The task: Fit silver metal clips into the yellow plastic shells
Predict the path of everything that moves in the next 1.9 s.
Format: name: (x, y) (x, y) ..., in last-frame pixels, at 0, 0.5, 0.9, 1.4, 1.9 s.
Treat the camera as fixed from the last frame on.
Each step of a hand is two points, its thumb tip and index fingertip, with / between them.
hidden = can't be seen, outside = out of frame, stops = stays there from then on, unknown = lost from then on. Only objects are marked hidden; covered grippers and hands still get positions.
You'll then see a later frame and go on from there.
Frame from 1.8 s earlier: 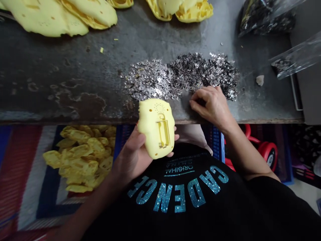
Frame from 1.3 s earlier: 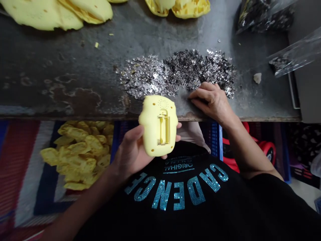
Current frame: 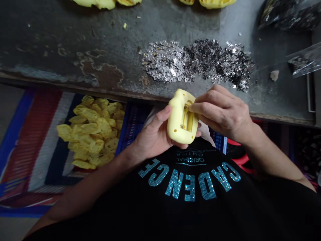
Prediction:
yellow plastic shell: (183, 118) (183, 118) (184, 119) (190, 119) (196, 119)
silver metal clip: (189, 107) (191, 109) (194, 109) (202, 111) hidden
left hand: (175, 104)/(195, 107) (173, 105)/(195, 108) (173, 106)/(196, 109) (181, 114)/(194, 107) (194, 134)/(192, 106)
right hand: (196, 116)/(187, 113) (197, 120)/(191, 113) (202, 121)/(192, 113) (206, 116)/(203, 110) (197, 117)/(200, 93)

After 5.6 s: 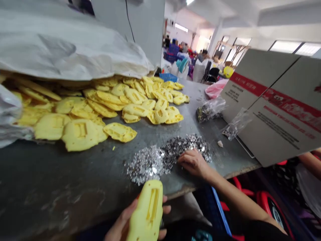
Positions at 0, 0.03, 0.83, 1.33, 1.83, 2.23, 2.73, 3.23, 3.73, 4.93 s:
yellow plastic shell: hidden hidden (172, 218) (170, 219) (170, 219) (168, 220) (169, 221) (169, 220) (172, 222) outside
silver metal clip: hidden hidden hidden hidden hidden hidden hidden hidden (192, 177) (189, 208)
right hand: (180, 161)/(179, 162) (181, 163)/(180, 164) (189, 167)/(188, 166) (198, 174)/(196, 170) (189, 169)/(190, 165) (188, 173)/(185, 173) (189, 174)/(189, 173) (194, 176)/(191, 177) (193, 179)/(193, 180) (195, 215)/(190, 213)

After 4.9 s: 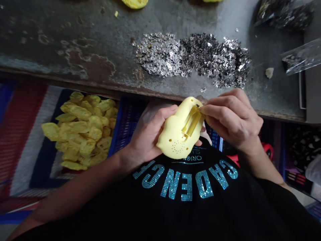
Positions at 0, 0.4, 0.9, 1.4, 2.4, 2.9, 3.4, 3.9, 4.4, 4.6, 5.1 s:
yellow plastic shell: (182, 129) (183, 130) (183, 130) (196, 126) (181, 129) (166, 102) (166, 103) (174, 106) (179, 103) (177, 104) (175, 104)
left hand: (181, 103)/(197, 108) (188, 108)/(203, 109) (188, 104)/(201, 106) (193, 133)/(197, 109) unknown
right hand: (202, 115)/(198, 110) (204, 117)/(199, 114) (208, 117)/(201, 112) (203, 115)/(203, 105) (189, 117)/(186, 114) (205, 85)/(204, 87) (198, 91)/(199, 89) (223, 96)/(219, 94) (213, 94)/(212, 96) (217, 97)/(219, 101) (228, 90)/(227, 86)

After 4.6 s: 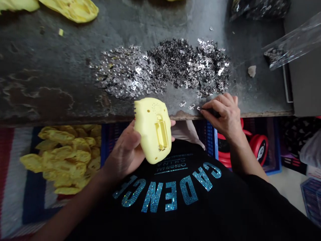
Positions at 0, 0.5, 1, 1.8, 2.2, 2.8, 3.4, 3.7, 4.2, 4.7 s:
yellow plastic shell: (153, 130) (151, 130) (150, 130) (155, 132) (156, 132) (158, 142) (159, 151) (156, 160) (157, 152) (152, 153)
silver metal clip: hidden hidden hidden hidden hidden (169, 132) (157, 146) (158, 149) hidden hidden
left hand: (130, 127)/(162, 109) (124, 129)/(159, 112) (123, 128)/(157, 110) (129, 130)/(160, 112) (130, 126)/(166, 114) (146, 134)/(168, 115) (139, 131)/(176, 123) (138, 141)/(177, 135) (144, 171)/(154, 131) (147, 172)/(153, 145)
right hand: (201, 108)/(204, 110) (211, 98)/(210, 94) (209, 95)/(205, 93) (196, 98)/(200, 101) (202, 100)/(200, 99) (172, 138)/(172, 132) (164, 163)/(169, 148) (169, 161)/(168, 153) (158, 157)/(149, 122) (155, 154)/(149, 125)

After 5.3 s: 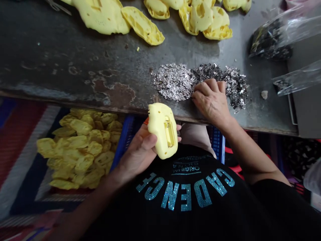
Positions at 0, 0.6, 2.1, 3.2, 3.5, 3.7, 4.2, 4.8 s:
yellow plastic shell: (163, 130) (174, 131) (206, 137) (201, 140) (200, 141) (201, 142) (208, 141) (214, 135)
silver metal clip: hidden hidden (216, 126) (210, 129) (206, 129) (207, 133) hidden hidden
left hand: (160, 132)/(168, 113) (169, 132)/(175, 115) (205, 127)/(213, 124) (197, 131)/(206, 125) (197, 130)/(207, 126) (198, 132)/(208, 130) (212, 147)/(203, 124) (214, 155)/(216, 131)
right hand: (190, 97)/(192, 101) (193, 96)/(195, 101) (219, 132)/(216, 128) (214, 131)/(209, 129) (214, 133)/(208, 131) (213, 140)/(205, 138) (207, 142)/(206, 117) (208, 134)/(224, 115)

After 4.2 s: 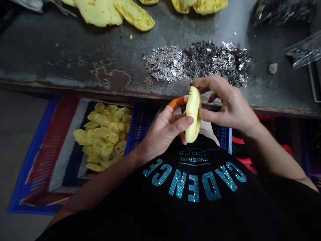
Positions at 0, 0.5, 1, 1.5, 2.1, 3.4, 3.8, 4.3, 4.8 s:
yellow plastic shell: (193, 114) (201, 110) (144, 104) hidden hidden hidden hidden hidden hidden
yellow plastic shell: (134, 14) (134, 14) (134, 14) outside (168, 112) (185, 123) (188, 124) stops
left hand: (193, 116)/(192, 100) (200, 129)/(202, 104) (141, 120)/(130, 104) (105, 114)/(106, 104) (162, 98)/(176, 97) (184, 95)/(205, 109) (186, 99)/(206, 111) (188, 100)/(204, 111) (183, 103)/(200, 109)
right hand: (191, 114)/(190, 89) (200, 112)/(212, 88) (161, 81)/(148, 58) (141, 15)/(140, 12) (211, 103)/(208, 101) (202, 107)/(197, 105) (206, 107)/(201, 105) (205, 111)/(198, 106) (205, 113)/(196, 103)

